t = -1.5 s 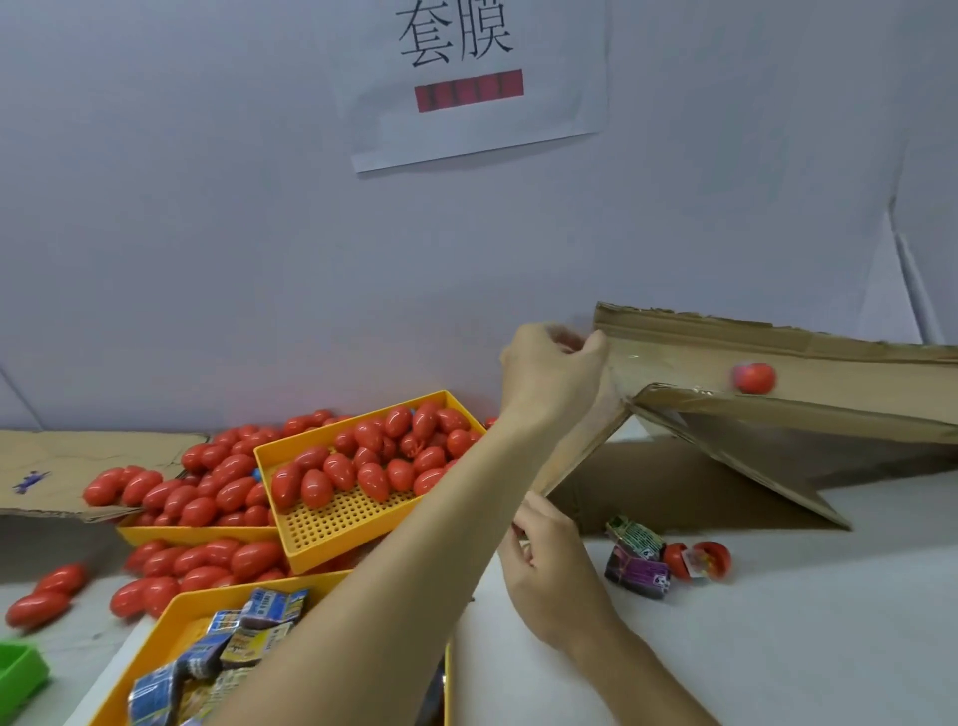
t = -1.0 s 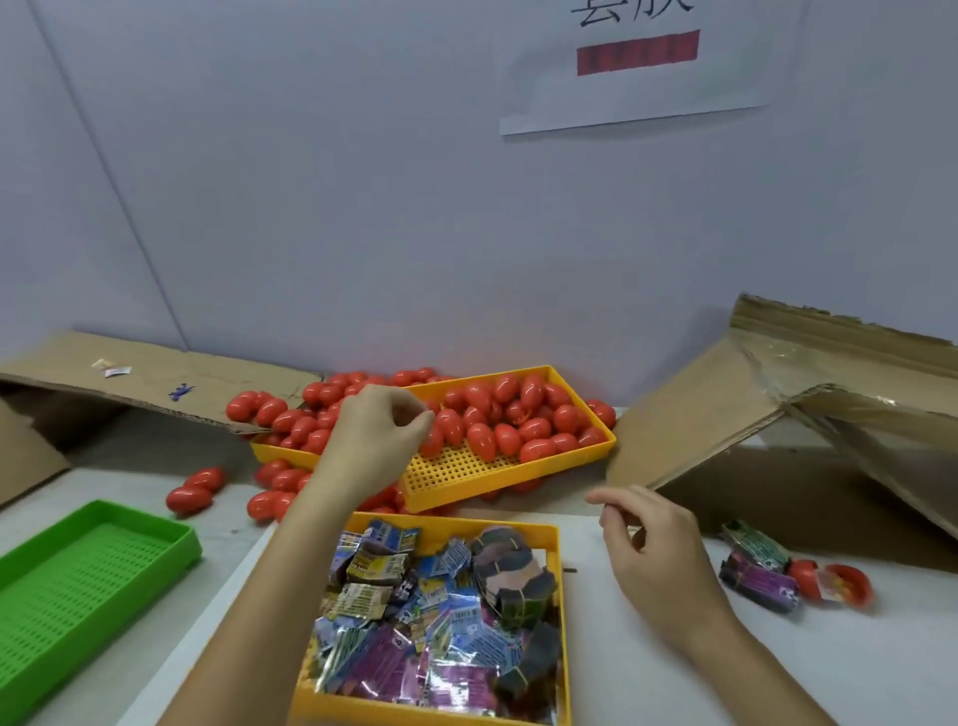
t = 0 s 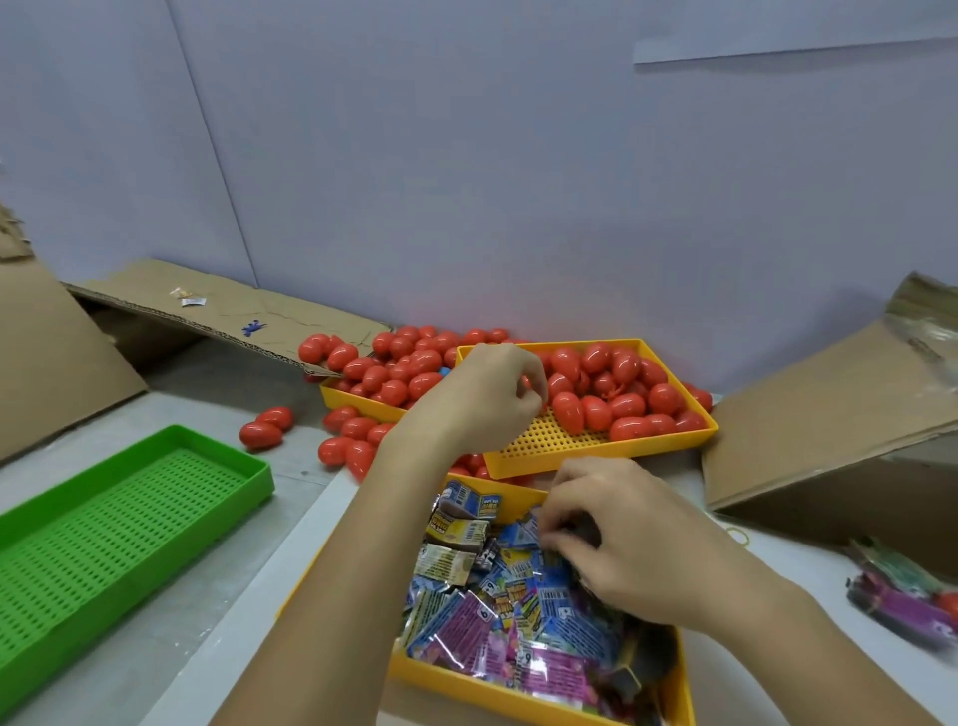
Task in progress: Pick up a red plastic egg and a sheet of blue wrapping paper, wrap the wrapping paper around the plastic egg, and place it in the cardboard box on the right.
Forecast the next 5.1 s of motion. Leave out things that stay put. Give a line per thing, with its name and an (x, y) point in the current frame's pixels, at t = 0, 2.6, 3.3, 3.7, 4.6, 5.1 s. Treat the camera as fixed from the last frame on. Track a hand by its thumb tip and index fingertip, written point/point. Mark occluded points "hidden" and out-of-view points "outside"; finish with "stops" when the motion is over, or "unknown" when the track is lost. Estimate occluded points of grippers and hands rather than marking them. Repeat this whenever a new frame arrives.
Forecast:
blue printed wrapper sleeve: hidden (635, 438) (641, 412) (648, 413) (667, 403) (675, 405)
left hand: (528, 383)/(547, 397) (624, 424)/(603, 448) (643, 391)/(629, 400) (642, 408)/(635, 405) (653, 404)/(662, 390) (652, 395)/(665, 386)
right hand: (533, 527)/(530, 530) (649, 407)/(641, 408) (658, 390)/(648, 396) (663, 395)/(646, 408) (656, 397)/(652, 411) (675, 399)/(665, 406)

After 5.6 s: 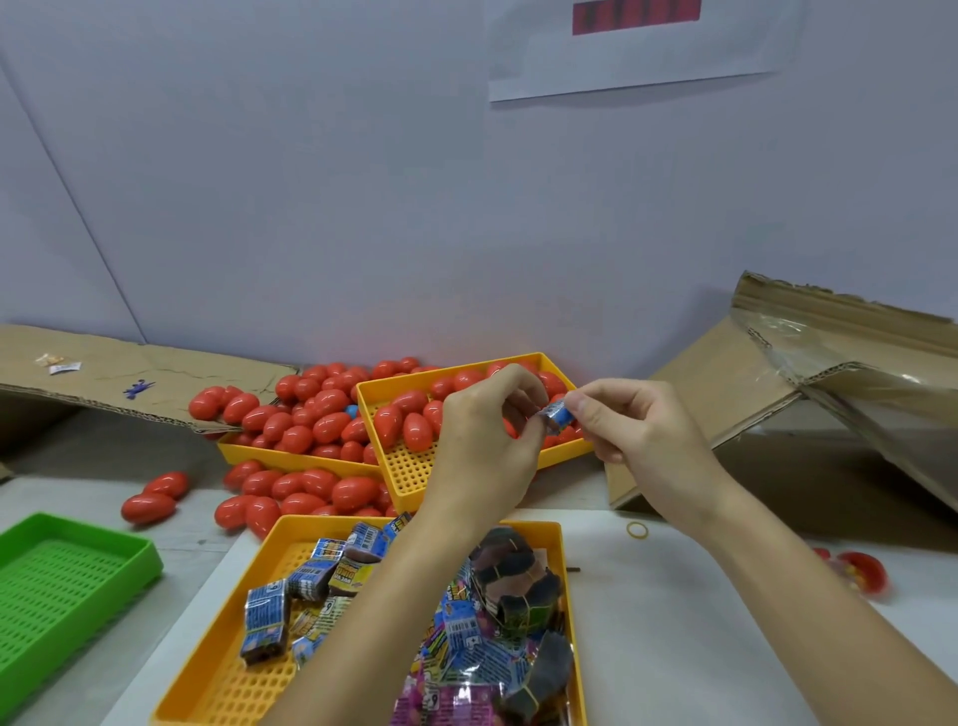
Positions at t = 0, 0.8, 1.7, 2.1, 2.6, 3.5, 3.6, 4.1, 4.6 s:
red plastic egg: (388, 427) hidden (555, 418) (569, 412) (574, 416) (569, 427) (569, 427) (570, 419) (563, 408)
blue printed wrapper sleeve: (557, 416) (579, 422) (606, 390) (598, 392) (596, 393) (589, 414) (590, 414) (582, 402) (573, 389)
left hand: (546, 412)/(553, 403) (435, 430)/(414, 397) (553, 394)/(579, 401) (577, 401)/(586, 391) (585, 412)/(586, 400) (592, 428)/(577, 401) (593, 427)/(580, 399) (576, 396)/(581, 388) (560, 387)/(565, 374)
right hand: (568, 394)/(549, 414) (579, 402)/(571, 418) (614, 356)/(606, 388) (609, 365)/(595, 389) (601, 379)/(594, 378) (596, 402)/(583, 402) (594, 401)/(581, 403) (585, 401)/(573, 391) (577, 395)/(576, 356)

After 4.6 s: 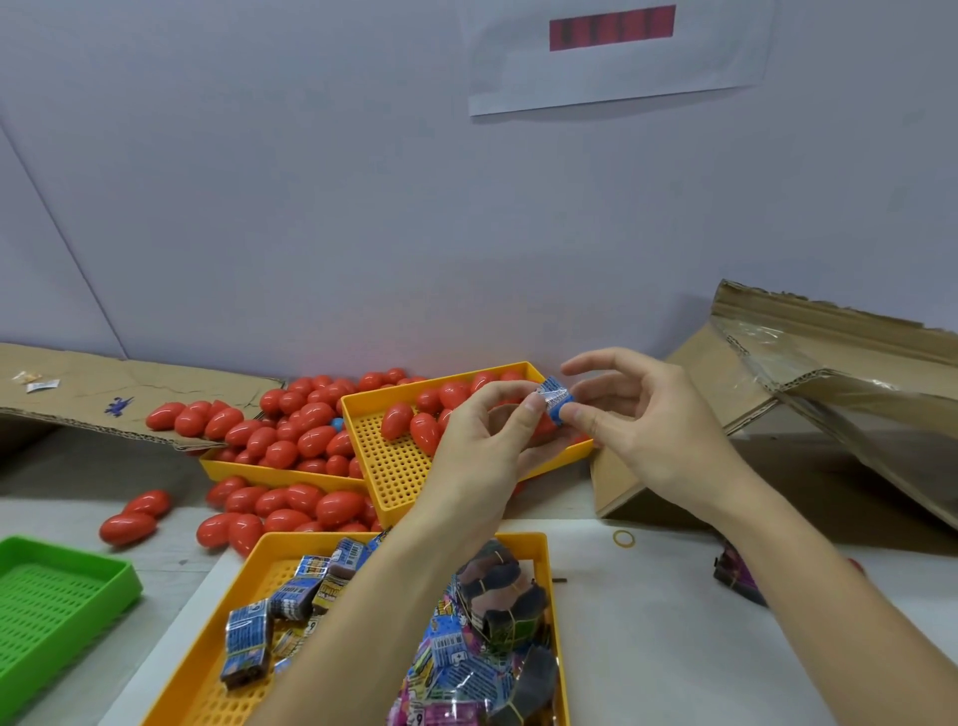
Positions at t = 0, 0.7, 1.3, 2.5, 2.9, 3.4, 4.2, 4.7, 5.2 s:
blue printed wrapper sleeve: (555, 400) (572, 404) (582, 411) (579, 409) (576, 408) (569, 400) (567, 384) (557, 389) (558, 392)
left hand: (543, 398)/(547, 385) (559, 424)/(558, 381) (565, 429)/(557, 390) (572, 433)/(563, 398) (579, 421)/(580, 393) (557, 404)/(565, 391) (559, 403)/(548, 374) (542, 402)/(548, 377) (547, 387)/(566, 388)
right hand: (559, 406)/(557, 366) (581, 405)/(563, 369) (579, 403)/(569, 382) (579, 405)/(576, 405) (573, 409)/(568, 407) (565, 418)/(573, 365) (571, 400)/(577, 351) (556, 407)/(567, 361) (536, 430)/(551, 372)

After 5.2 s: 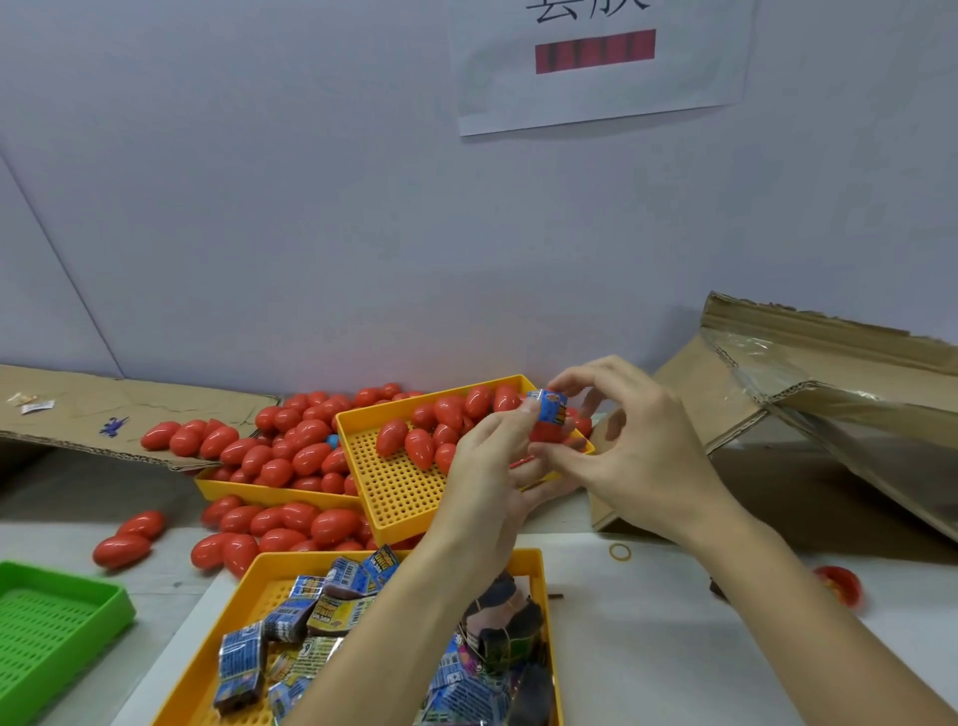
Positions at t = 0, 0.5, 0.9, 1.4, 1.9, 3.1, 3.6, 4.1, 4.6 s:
red plastic egg: (548, 422) (545, 433) (542, 436) (538, 443) (543, 442) (563, 428) (555, 431) (547, 421) (537, 425)
blue printed wrapper sleeve: (549, 407) (546, 421) (543, 422) (521, 426) (527, 420) (563, 414) (555, 423) (547, 411) (535, 419)
left hand: (538, 403)/(558, 403) (531, 397)/(587, 427) (527, 400)/(580, 427) (554, 406)/(589, 431) (550, 404)/(594, 436) (554, 400)/(599, 420) (533, 396)/(577, 415) (506, 403)/(552, 407) (560, 405)/(562, 403)
right hand: (527, 445)/(542, 388) (526, 454)/(528, 413) (527, 462)/(521, 423) (528, 473)/(515, 430) (530, 464)/(516, 434) (552, 453)/(536, 421) (543, 465)/(531, 406) (541, 448)/(535, 388) (527, 456)/(531, 388)

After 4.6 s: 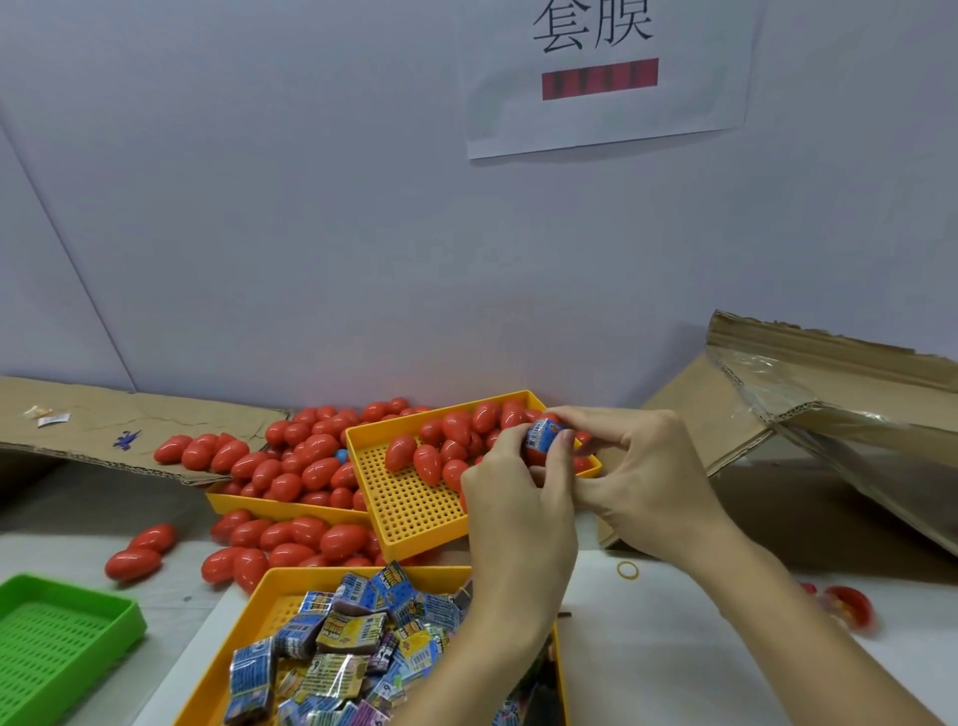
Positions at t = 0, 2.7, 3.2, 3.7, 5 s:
red plastic egg: (545, 443) (576, 424) (581, 421) (563, 449) hidden
blue printed wrapper sleeve: (543, 437) (575, 416) (581, 420) (566, 448) (740, 313)
right hand: (535, 474)/(539, 406) (578, 457)/(561, 394) (569, 452)/(561, 387) (550, 473)/(525, 419) (625, 438)/(627, 439)

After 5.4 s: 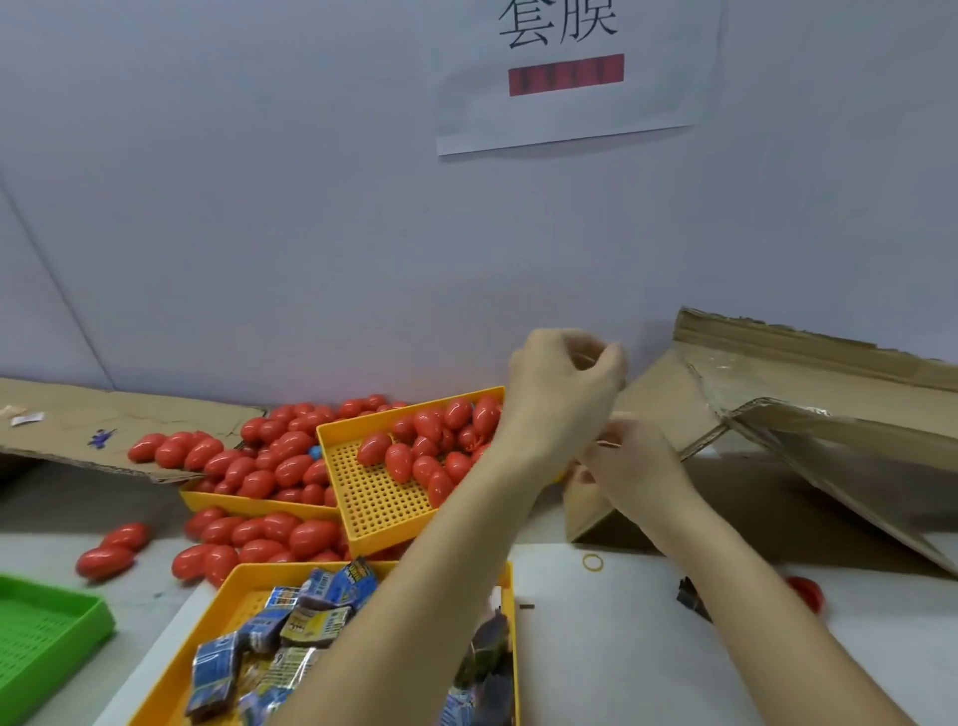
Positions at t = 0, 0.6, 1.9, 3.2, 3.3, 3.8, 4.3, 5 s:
blue printed wrapper sleeve: hidden hidden (494, 446) (522, 437) (521, 437) (523, 445) (515, 449) (530, 456)
left hand: (612, 344)/(626, 370) (402, 437)/(395, 460) (488, 440)/(484, 443) (518, 432)/(520, 429) (517, 433)/(521, 431) (514, 444)/(518, 435) (508, 435)/(506, 428) (416, 430)/(420, 437)
right hand: (573, 440)/(559, 452) (356, 592)/(386, 579) (504, 434)/(497, 437) (528, 416)/(507, 441) (526, 419)/(507, 442) (530, 432)/(512, 443) (529, 431)/(508, 450) (538, 433)/(526, 434)

